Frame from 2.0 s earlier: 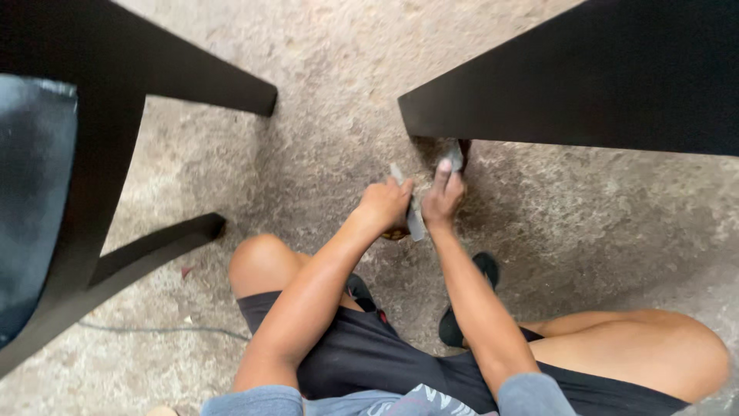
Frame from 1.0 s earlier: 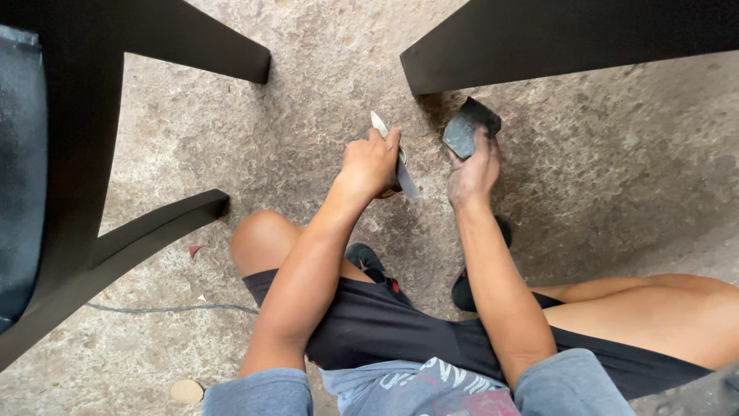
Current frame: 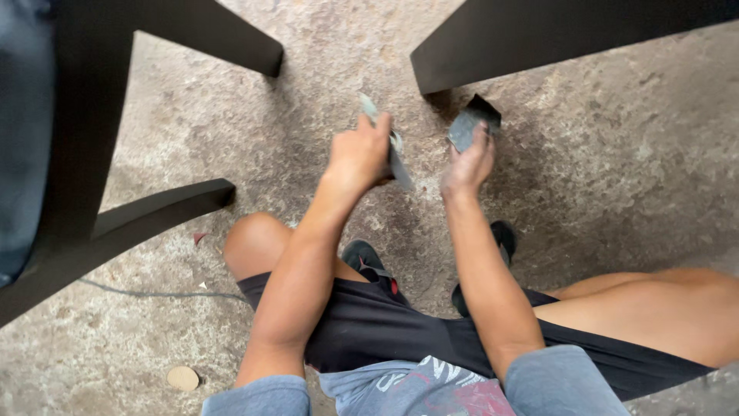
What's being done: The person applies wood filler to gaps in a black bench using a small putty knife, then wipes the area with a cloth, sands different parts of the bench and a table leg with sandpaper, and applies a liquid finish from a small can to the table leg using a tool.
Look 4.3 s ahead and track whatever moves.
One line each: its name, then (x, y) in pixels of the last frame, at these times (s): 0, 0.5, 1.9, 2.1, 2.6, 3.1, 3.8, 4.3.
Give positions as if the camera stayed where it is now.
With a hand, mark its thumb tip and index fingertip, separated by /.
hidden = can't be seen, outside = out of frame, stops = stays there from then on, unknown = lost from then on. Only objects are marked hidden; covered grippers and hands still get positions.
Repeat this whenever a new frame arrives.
small steel knife: (390, 144) (371, 131) hidden (696, 163) outside outside outside outside
small yellow-labelled can of wood filler: (383, 156) (370, 128) (596, 149) (721, 143) outside outside outside outside
worn sheet of sandpaper: (473, 124) (453, 105) outside outside (636, 130) (692, 91) outside hidden
round metal can lid: hidden (372, 122) (583, 151) (704, 151) outside outside outside outside
left hand: (388, 168)/(383, 117) (385, 141)/(368, 97) (597, 172)/(596, 110) (720, 173)/(730, 102) outside outside outside outside
right hand: (484, 124)/(475, 119) (453, 104)/(443, 97) outside outside (729, 121)/(666, 133) outside/(713, 108) outside unknown

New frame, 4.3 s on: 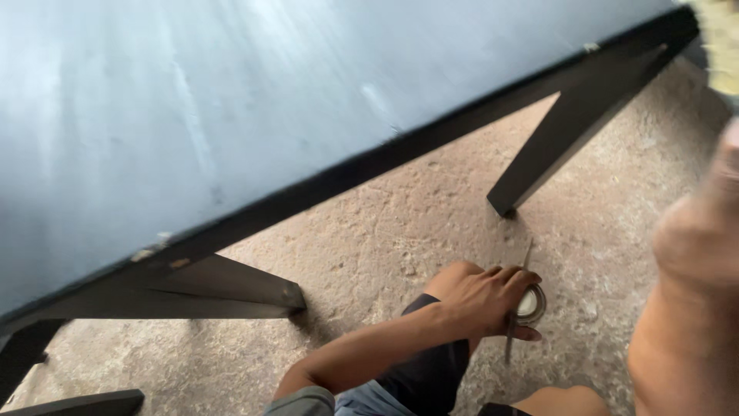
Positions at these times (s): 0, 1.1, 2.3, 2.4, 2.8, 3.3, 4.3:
small steel knife: (515, 312) (641, 375) (634, 224) (617, 224) (523, 232) (610, 202) outside
small yellow-labelled can of wood filler: (528, 304) (565, 281) (536, 178) (542, 193) (521, 224) (591, 210) (722, 193)
worn sheet of sandpaper: (722, 49) (407, 39) (407, 39) (407, 39) hidden hidden hidden
round metal can lid: (528, 303) (565, 281) (525, 169) (531, 183) (518, 223) (586, 211) (718, 194)
left hand: (539, 346)/(539, 279) (561, 312)/(588, 254) (545, 205)/(546, 140) (546, 222)/(541, 162) (537, 247)/(523, 204) (540, 171)/(525, 123) (485, 143)/(465, 129)
right hand: (661, 138)/(674, 99) (626, 362)/(649, 357) (618, 228)/(604, 221) (596, 236)/(587, 224) (524, 243)/(526, 229) (625, 218)/(582, 207) outside/(719, 196)

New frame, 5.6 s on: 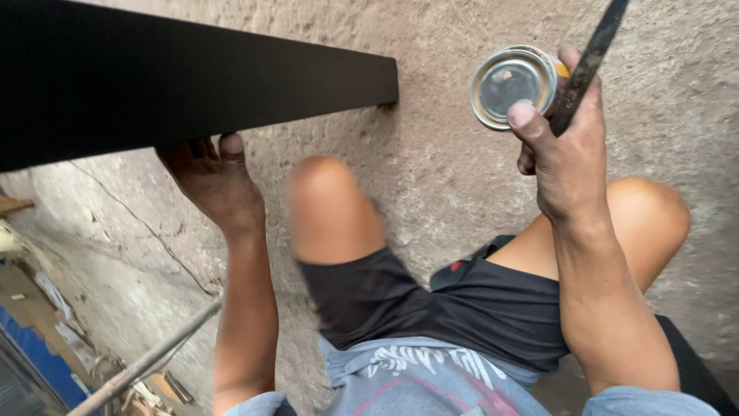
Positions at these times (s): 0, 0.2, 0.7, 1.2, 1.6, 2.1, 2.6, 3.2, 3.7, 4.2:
small steel knife: (587, 69) (604, 55) (577, 84) (607, 109) (598, 109) (515, 92) (496, 107) (495, 110) (499, 157) (450, 154)
small yellow-labelled can of wood filler: (522, 88) (538, 76) (533, 114) (556, 132) (547, 132) (486, 126) (467, 142) (464, 140) (421, 135) (429, 147)
round metal can lid: (512, 89) (525, 80) (517, 121) (537, 144) (530, 143) (475, 140) (450, 150) hidden hidden hidden
left hand: (214, 139)/(169, 125) (311, 162)/(236, 152) (449, 152)/(417, 94) (394, 120)/(385, 80) (441, 141)/(428, 97) (490, 174)/(475, 107) (469, 181)/(473, 130) (426, 124)/(468, 104) (379, 120)/(405, 105) (387, 127)/(416, 110)
right hand: (517, 109)/(567, 55) (534, 97)/(581, 44) (522, 129)/(563, 78) (537, 162)/(597, 103) (531, 161)/(585, 105) (485, 165)/(508, 91) (470, 170)/(483, 111) (474, 162)/(489, 105) (526, 173)/(504, 158) (473, 168)/(471, 161)

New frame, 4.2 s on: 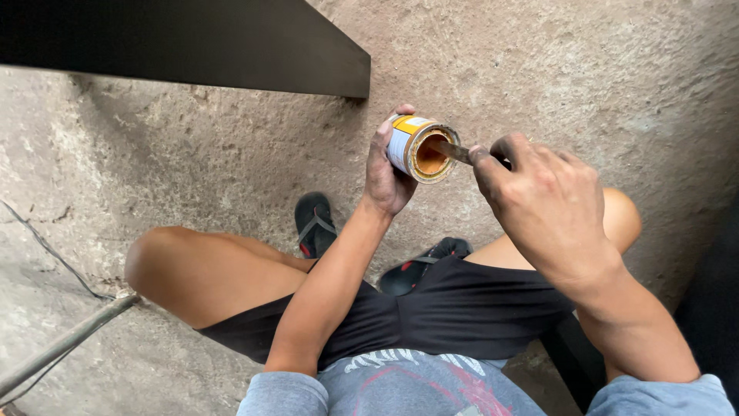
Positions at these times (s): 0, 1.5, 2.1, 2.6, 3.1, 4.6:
small steel knife: (462, 155) (375, 95) (372, 94) (368, 92) (368, 90) (368, 113)
small yellow-labelled can of wood filler: (420, 148) (355, 173) (357, 174) (355, 169) (354, 168) (336, 163)
left hand: (384, 122)/(410, 110) (330, 162)/(369, 145) (336, 159)/(372, 147) (334, 155)/(369, 143) (332, 154)/(368, 143) (315, 153)/(350, 137)
right hand: (484, 171)/(481, 164) (374, 107)/(378, 90) (372, 106)/(375, 90) (372, 105)/(374, 89) (371, 102)/(372, 87) (369, 126)/(370, 109)

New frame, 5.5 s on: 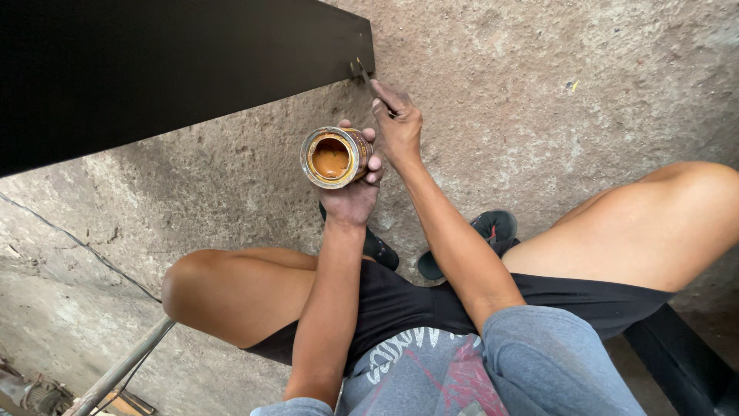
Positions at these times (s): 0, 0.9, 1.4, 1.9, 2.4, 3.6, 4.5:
small steel knife: (372, 87) (371, 65) (365, 105) (265, 110) (236, 63) (179, 26) (161, 27)
small yellow-labelled can of wood filler: (336, 156) (334, 149) (300, 170) (165, 224) (136, 254) (168, 196) (163, 200)
left hand: (313, 153)/(345, 123) (297, 152)/(340, 116) (246, 178)/(303, 131) (102, 218)/(167, 171) (212, 230)/(134, 196) (119, 195)/(166, 167) (117, 195)/(165, 167)
right hand: (374, 104)/(370, 85) (379, 77)/(378, 56) (364, 111)/(369, 55) (271, 126)/(251, 56) (249, 89)/(226, 34) (223, 96)/(182, 35) (214, 79)/(169, 21)

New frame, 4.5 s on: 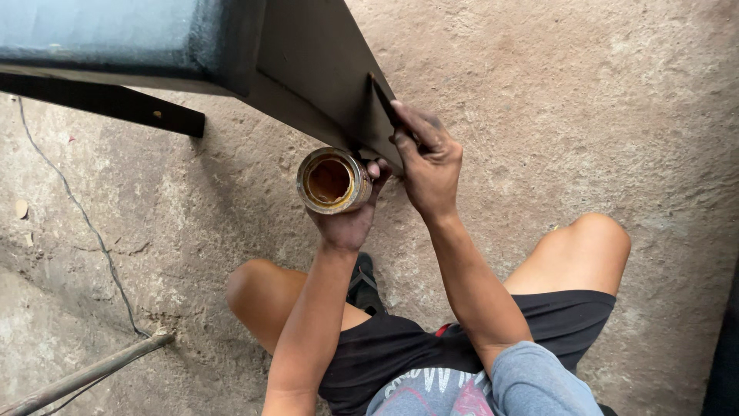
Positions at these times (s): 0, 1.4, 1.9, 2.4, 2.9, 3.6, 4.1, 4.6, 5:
small steel knife: (389, 110) (387, 1) (378, 14) outside (460, 180) (348, 256) (324, 259) (323, 261) (332, 240)
small yellow-labelled can of wood filler: (334, 181) (333, 197) (338, 194) (348, 216) (354, 231) (322, 240) (310, 231) (311, 228) (328, 216)
left hand: (309, 173)/(350, 164) (303, 187)/(353, 176) (305, 184)/(354, 173) (313, 215)/(365, 198) (315, 242)/(367, 216) (280, 229)/(327, 223) (271, 213)/(316, 218) (280, 205)/(317, 214) (299, 197)/(333, 208)
right hand: (395, 134)/(395, 109) (359, 1)/outside (355, 16)/outside (378, 13)/outside (469, 203)/(466, 168) (361, 261)/(345, 244) (332, 267)/(317, 246) (329, 271)/(320, 249) (337, 261)/(327, 237)

